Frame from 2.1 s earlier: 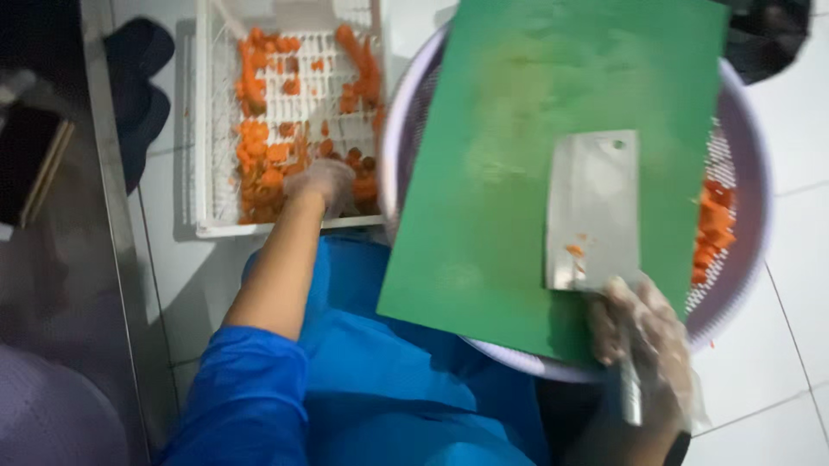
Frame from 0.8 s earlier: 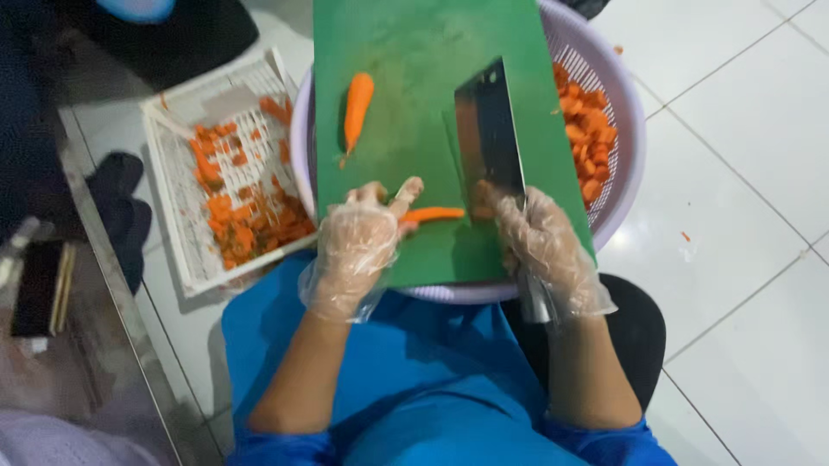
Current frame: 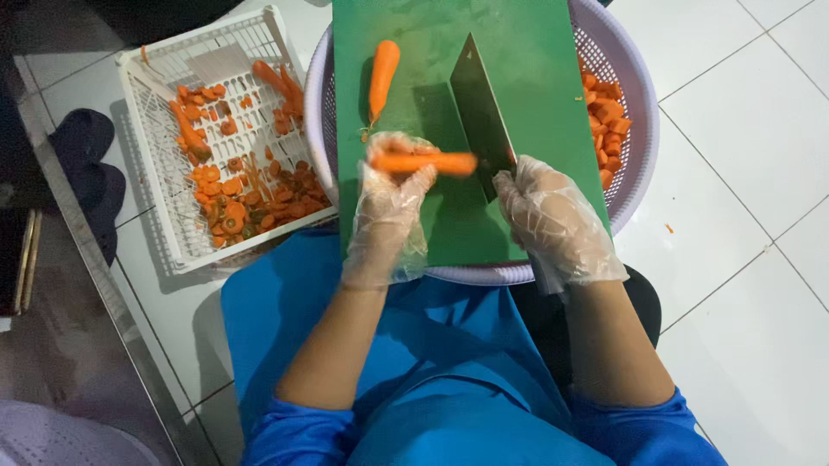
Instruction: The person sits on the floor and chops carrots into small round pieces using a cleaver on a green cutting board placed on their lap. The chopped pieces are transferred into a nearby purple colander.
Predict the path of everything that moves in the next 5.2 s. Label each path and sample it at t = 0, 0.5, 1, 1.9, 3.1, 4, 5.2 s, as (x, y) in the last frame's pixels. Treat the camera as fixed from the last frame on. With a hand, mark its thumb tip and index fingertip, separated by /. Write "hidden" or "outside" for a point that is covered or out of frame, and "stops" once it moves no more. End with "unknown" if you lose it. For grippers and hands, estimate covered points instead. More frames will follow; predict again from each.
steel cleaver: (486, 127) (481, 105) (464, 118) (598, 142) (500, 100) (476, 118) (487, 149)
slender carrot: (422, 163) (433, 182) (432, 185) (411, 176) (470, 178) (471, 180) (460, 190)
left hand: (436, 164)/(413, 142) (419, 193)/(435, 178) (422, 195)/(433, 181) (498, 138)/(503, 138) (439, 197)/(462, 169) (443, 195)/(455, 182) (415, 142)/(407, 129)
right hand: (500, 181)/(497, 185) (501, 179)/(505, 186) (487, 164)/(488, 165) (600, 175)/(585, 176) (515, 161)/(524, 168) (507, 191)/(506, 184) (514, 217)/(524, 232)

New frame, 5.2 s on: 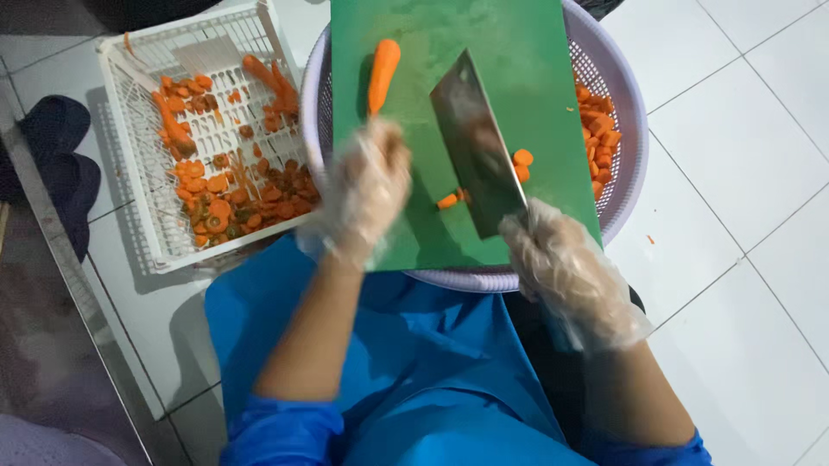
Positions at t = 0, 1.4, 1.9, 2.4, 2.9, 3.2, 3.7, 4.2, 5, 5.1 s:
steel cleaver: (481, 158) (410, 130) (440, 124) (400, 135) (625, 108) (536, 160) (648, 139) (510, 110) (438, 121) (446, 111)
thick tapered carrot: (382, 75) (410, 190) (401, 200) (407, 199) (419, 172) (419, 172) (419, 172) (453, 184) (421, 186) (419, 186)
left hand: (405, 147)/(397, 133) (389, 207)/(398, 175) (396, 215)/(394, 194) (400, 214)/(401, 193) (432, 186)/(465, 144) (438, 189)/(446, 176) (344, 128)/(309, 95) (433, 201)/(433, 170) (422, 191)/(421, 170) (421, 191)/(419, 170)
right hand: (507, 229)/(516, 243) (434, 183)/(442, 186) (461, 198)/(463, 194) (429, 202)/(435, 205) (602, 163)/(585, 165) (565, 215)/(558, 215) (632, 184)/(629, 188) (525, 195)/(533, 197) (465, 184)/(477, 186) (474, 181)/(480, 179)

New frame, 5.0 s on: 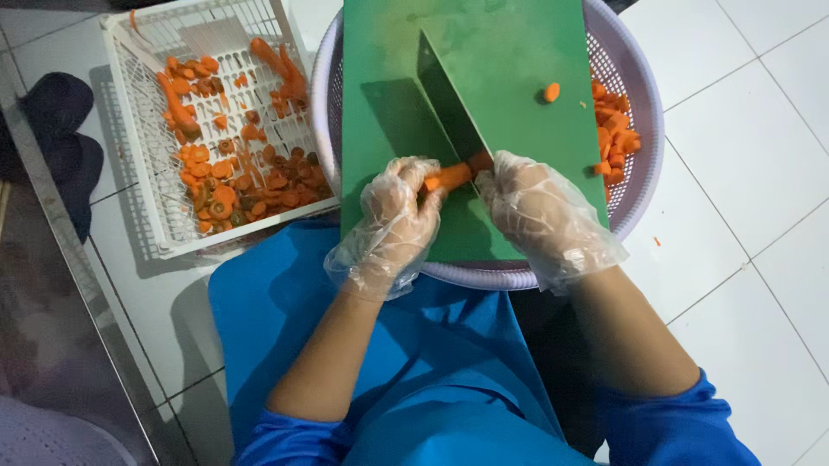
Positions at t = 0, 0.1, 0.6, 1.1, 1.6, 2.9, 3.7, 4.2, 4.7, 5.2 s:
steel cleaver: (456, 114) (465, 104) (466, 97) (436, 118) (448, 128) (465, 101) (451, 120) (452, 107) (461, 131) (465, 160)
thick tapered carrot: (444, 179) (441, 179) (440, 176) (431, 177) (433, 181) (445, 159) (436, 164) (440, 158) (454, 184) (448, 185)
left hand: (435, 185)/(435, 164) (434, 185)/(433, 163) (440, 188)/(431, 175) (430, 186)/(428, 169) (437, 180)/(428, 164) (436, 169)/(418, 153) (447, 166)/(440, 155) (451, 154)/(435, 148) (442, 173)/(436, 157) (449, 61)/outside
right hand: (482, 178)/(492, 181) (491, 175)/(496, 174) (481, 176)/(483, 170) (470, 189)/(485, 193) (478, 183)/(479, 186) (494, 185)/(513, 192) (478, 178)/(476, 184) (466, 171)/(474, 183) (480, 196)/(482, 196) (472, 190)/(477, 196)

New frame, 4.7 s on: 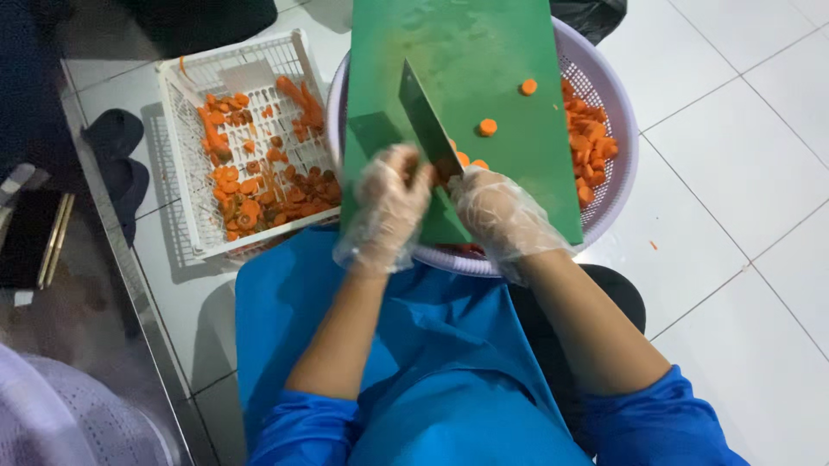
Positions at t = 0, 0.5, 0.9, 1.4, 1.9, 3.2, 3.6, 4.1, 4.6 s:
steel cleaver: (433, 129) (431, 151) (420, 134) (461, 164) (428, 141) (575, 85) (697, 114) (621, 103) (535, 108)
thick tapered carrot: (427, 173) (423, 175) (406, 213) (448, 203) (427, 203) hidden hidden hidden hidden
bunch of round carrot slices: (473, 158) (473, 158) (473, 158) (473, 158) (473, 158) (473, 158) (499, 137) hidden hidden
left hand: (420, 168)/(416, 155) (418, 72)/(398, 22) (402, 158)/(381, 131) (453, 203)/(430, 197) (416, 211)/(420, 203) (460, 268)/(422, 181) (506, 188)/(484, 84) (538, 77)/(526, 34) (470, 153)/(494, 117)
right hand: (450, 183)/(455, 186) (442, 177)/(450, 185) (446, 185)/(450, 193) (485, 209)/(489, 217) (462, 206)/(465, 208) (579, 145)/(579, 151) (667, 191)/(644, 190) (574, 175)/(569, 159) (503, 188)/(498, 162)

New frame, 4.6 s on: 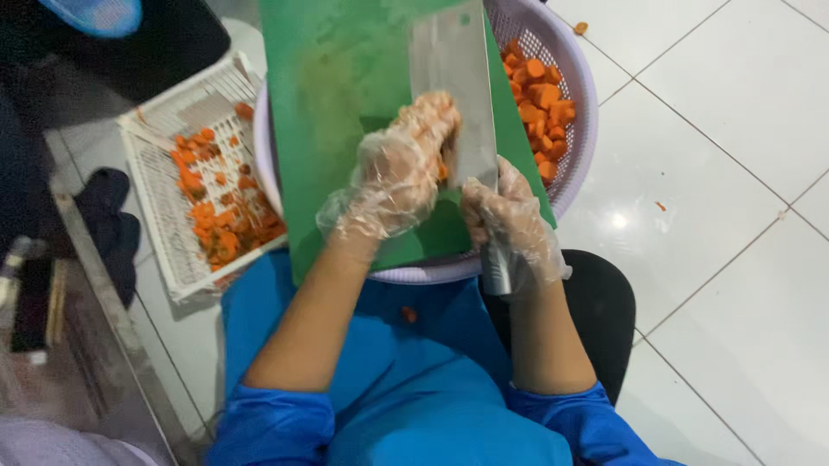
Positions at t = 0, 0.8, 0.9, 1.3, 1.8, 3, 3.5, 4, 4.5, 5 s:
steel cleaver: (460, 110) (415, 208) (424, 191) (439, 92) (455, 103) (402, 155) (402, 155) (402, 155) (371, 150) (363, 143)
green cutting board: (395, 119) (395, 119) (395, 119) (395, 119) (395, 119) (370, 126) (399, 128) (410, 96) (388, 103) (388, 103)
small carrot chunk: (408, 315) (420, 343) (423, 326) (435, 234) hidden hidden hidden hidden hidden hidden
left hand: (430, 158)/(449, 115) (413, 351)/(407, 350) (420, 352)/(421, 343) (442, 251)/(447, 235) (330, 174)/(277, 146) (268, 218)/(247, 214) (302, 223)/(283, 216) (330, 190)/(304, 178) (255, 177)/(244, 177) (281, 169)/(272, 168)
right hand: (469, 190)/(465, 162) (450, 200)/(451, 218) (434, 199)/(441, 214) (434, 137)/(433, 134) (439, 148)/(443, 150) (519, 71)/(544, 63) (510, 57)/(511, 84) (490, 164)/(498, 167) (440, 185)/(466, 172) (429, 189)/(455, 173)

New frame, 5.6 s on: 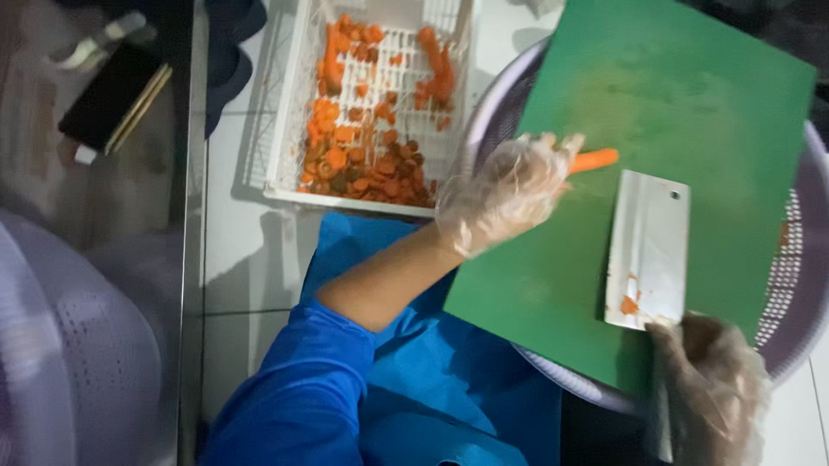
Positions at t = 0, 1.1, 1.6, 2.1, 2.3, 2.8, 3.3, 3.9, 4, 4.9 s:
steel cleaver: (649, 261) (666, 308) (661, 294) (645, 246) (683, 257) outside (819, 300) (768, 248) (769, 238) (730, 237)
long thin carrot: hidden hidden hidden hidden (668, 94) (616, 244) (624, 245) (553, 240) (542, 238) (608, 240)
right hand: (657, 325)/(683, 324) (691, 381)/(705, 393) (665, 365)/(688, 366) (628, 333)/(673, 328) (638, 330)/(684, 338) (712, 342)/(707, 317) (713, 324)/(718, 338) (683, 298)/(687, 293) (682, 298)/(683, 292) (680, 298)/(691, 316)

